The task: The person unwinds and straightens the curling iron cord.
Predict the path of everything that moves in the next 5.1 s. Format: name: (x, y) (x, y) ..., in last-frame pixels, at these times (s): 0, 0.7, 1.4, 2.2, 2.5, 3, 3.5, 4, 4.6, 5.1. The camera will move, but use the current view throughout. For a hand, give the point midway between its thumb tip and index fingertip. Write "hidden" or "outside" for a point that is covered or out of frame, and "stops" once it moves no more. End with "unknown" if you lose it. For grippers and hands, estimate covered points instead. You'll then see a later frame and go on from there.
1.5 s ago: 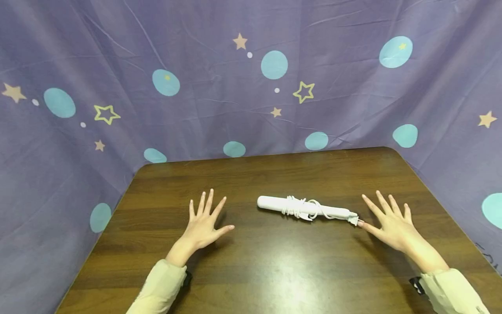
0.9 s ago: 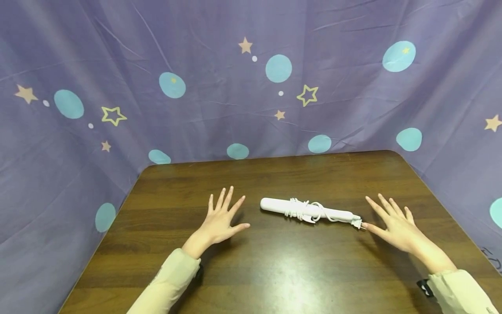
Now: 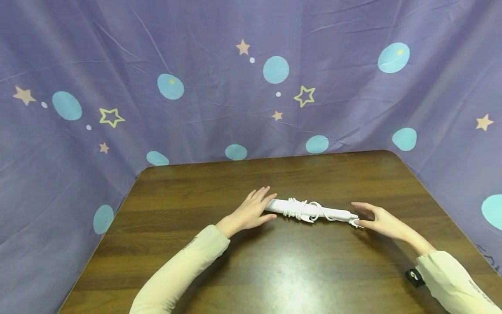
white curling iron with cord: (307, 210) (307, 210) (305, 211) (292, 213) (287, 213) (281, 214) (280, 213) (281, 211) stops
left hand: (270, 205) (276, 206) (271, 211) (256, 215) (251, 217) (243, 220) stops
right hand: (348, 212) (346, 219) (345, 215) (335, 210) (331, 208) (328, 214) (329, 213) (329, 211) (333, 208) (331, 207)

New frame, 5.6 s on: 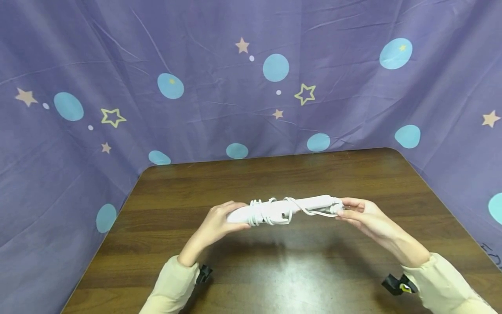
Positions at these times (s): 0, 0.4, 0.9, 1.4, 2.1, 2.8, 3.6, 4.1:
right hand: (333, 208) (339, 206) (333, 209) (333, 209) (332, 212) (336, 209) (325, 206) (322, 212)

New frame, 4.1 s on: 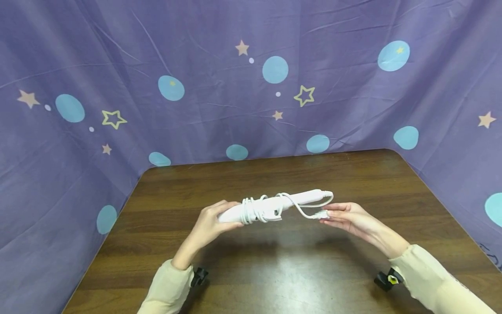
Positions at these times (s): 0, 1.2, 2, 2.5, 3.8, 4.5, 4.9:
white curling iron with cord: (272, 205) (266, 211) (261, 208) (253, 202) (245, 212) (238, 201) (236, 201)
left hand: (235, 216) (231, 220) (224, 218) (218, 214) (211, 221) (205, 215) (203, 215)
right hand: (321, 212) (338, 183) (334, 186) (337, 205) (381, 176) (377, 201) (380, 214)

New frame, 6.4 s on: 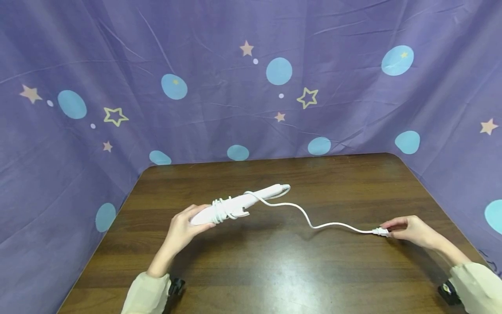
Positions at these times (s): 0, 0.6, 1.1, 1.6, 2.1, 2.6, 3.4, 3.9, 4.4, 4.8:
white curling iron with cord: (239, 203) (242, 202) (245, 202) (249, 202) (253, 204) (254, 205) (255, 212) (254, 215) (251, 208) (243, 200)
left hand: (206, 216) (208, 214) (212, 215) (215, 214) (220, 214) (221, 214) (222, 219) (220, 221) (215, 217) (211, 212)
right hand: (380, 231) (366, 220) (335, 215) (310, 214) (295, 211) (289, 215) (293, 208) (300, 198) (300, 206) (300, 216)

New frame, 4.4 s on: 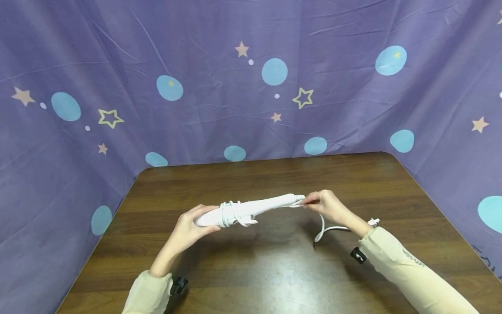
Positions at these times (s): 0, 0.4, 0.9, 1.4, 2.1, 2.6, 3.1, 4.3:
white curling iron with cord: (248, 208) (240, 200) (237, 200) (241, 208) (245, 218) (241, 212) (235, 202) (229, 197)
left hand: (212, 218) (208, 213) (206, 212) (208, 217) (211, 224) (207, 220) (202, 215) (198, 212)
right hand: (297, 206) (297, 215) (303, 213) (307, 195) (308, 177) (307, 178) (309, 182) (318, 198)

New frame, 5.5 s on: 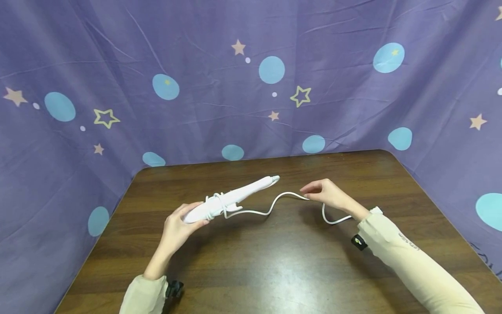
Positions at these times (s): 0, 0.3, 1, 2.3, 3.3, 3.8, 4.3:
white curling iron with cord: (231, 198) (232, 198) (235, 199) (237, 200) (233, 206) (233, 211) (231, 207)
right hand: (297, 194) (286, 202) (258, 214) (249, 223) (264, 192) (273, 182) (275, 183)

